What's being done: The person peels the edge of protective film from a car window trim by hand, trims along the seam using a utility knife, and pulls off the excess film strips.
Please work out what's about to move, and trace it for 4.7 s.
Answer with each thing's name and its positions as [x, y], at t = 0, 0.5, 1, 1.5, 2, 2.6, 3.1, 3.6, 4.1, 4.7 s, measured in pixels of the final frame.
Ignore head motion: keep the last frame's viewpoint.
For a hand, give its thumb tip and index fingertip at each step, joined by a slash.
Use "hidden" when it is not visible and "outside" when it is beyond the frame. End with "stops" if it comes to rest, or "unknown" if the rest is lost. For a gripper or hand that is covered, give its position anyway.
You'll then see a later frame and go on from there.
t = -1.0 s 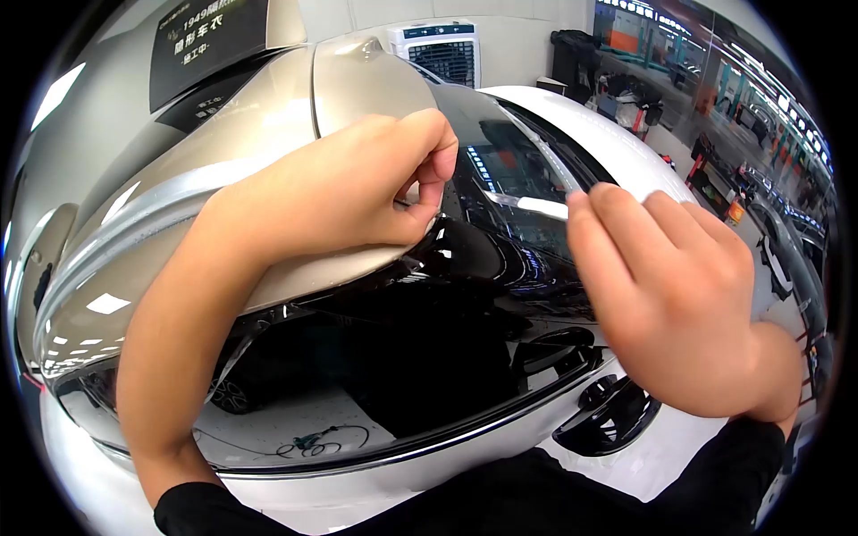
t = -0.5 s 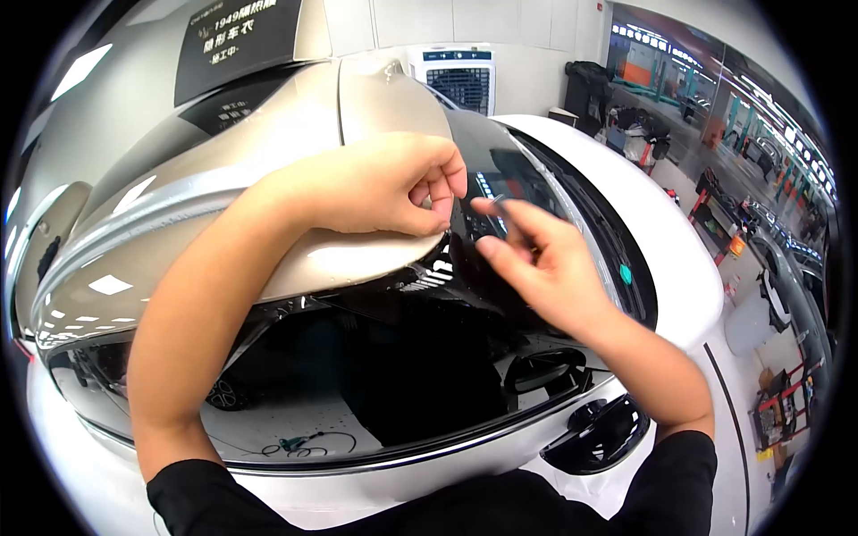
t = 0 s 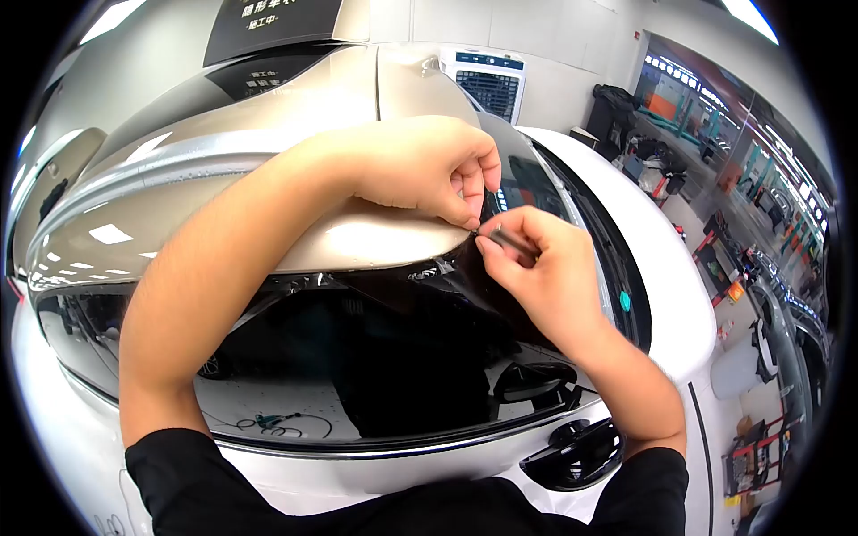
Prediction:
slim silver utility knife: [517, 244] [467, 320] [471, 320] [471, 324] [493, 312] [483, 318] [502, 303] [499, 311] [377, 489] [465, 444]
clear excess film strip: [424, 271] [424, 271] [424, 271] [424, 271] [424, 271] [440, 266] [448, 268] [454, 266] [373, 337] hidden
left hand: [465, 215]/[484, 188] [453, 214]/[476, 187] [449, 227]/[469, 196] [452, 223]/[469, 198] [443, 228]/[462, 200] [444, 225]/[465, 200] [439, 227]/[460, 200] [444, 227]/[464, 205] [462, 251]/[481, 228] [330, 513]/[338, 481]
right hand: [490, 250]/[489, 225] [470, 279]/[455, 258] [462, 266]/[455, 252] [467, 269]/[455, 256] [476, 255]/[463, 239] [473, 264]/[460, 247] [477, 251]/[460, 233] [490, 237]/[481, 227] [374, 444]/[367, 435] [433, 477]/[420, 474]

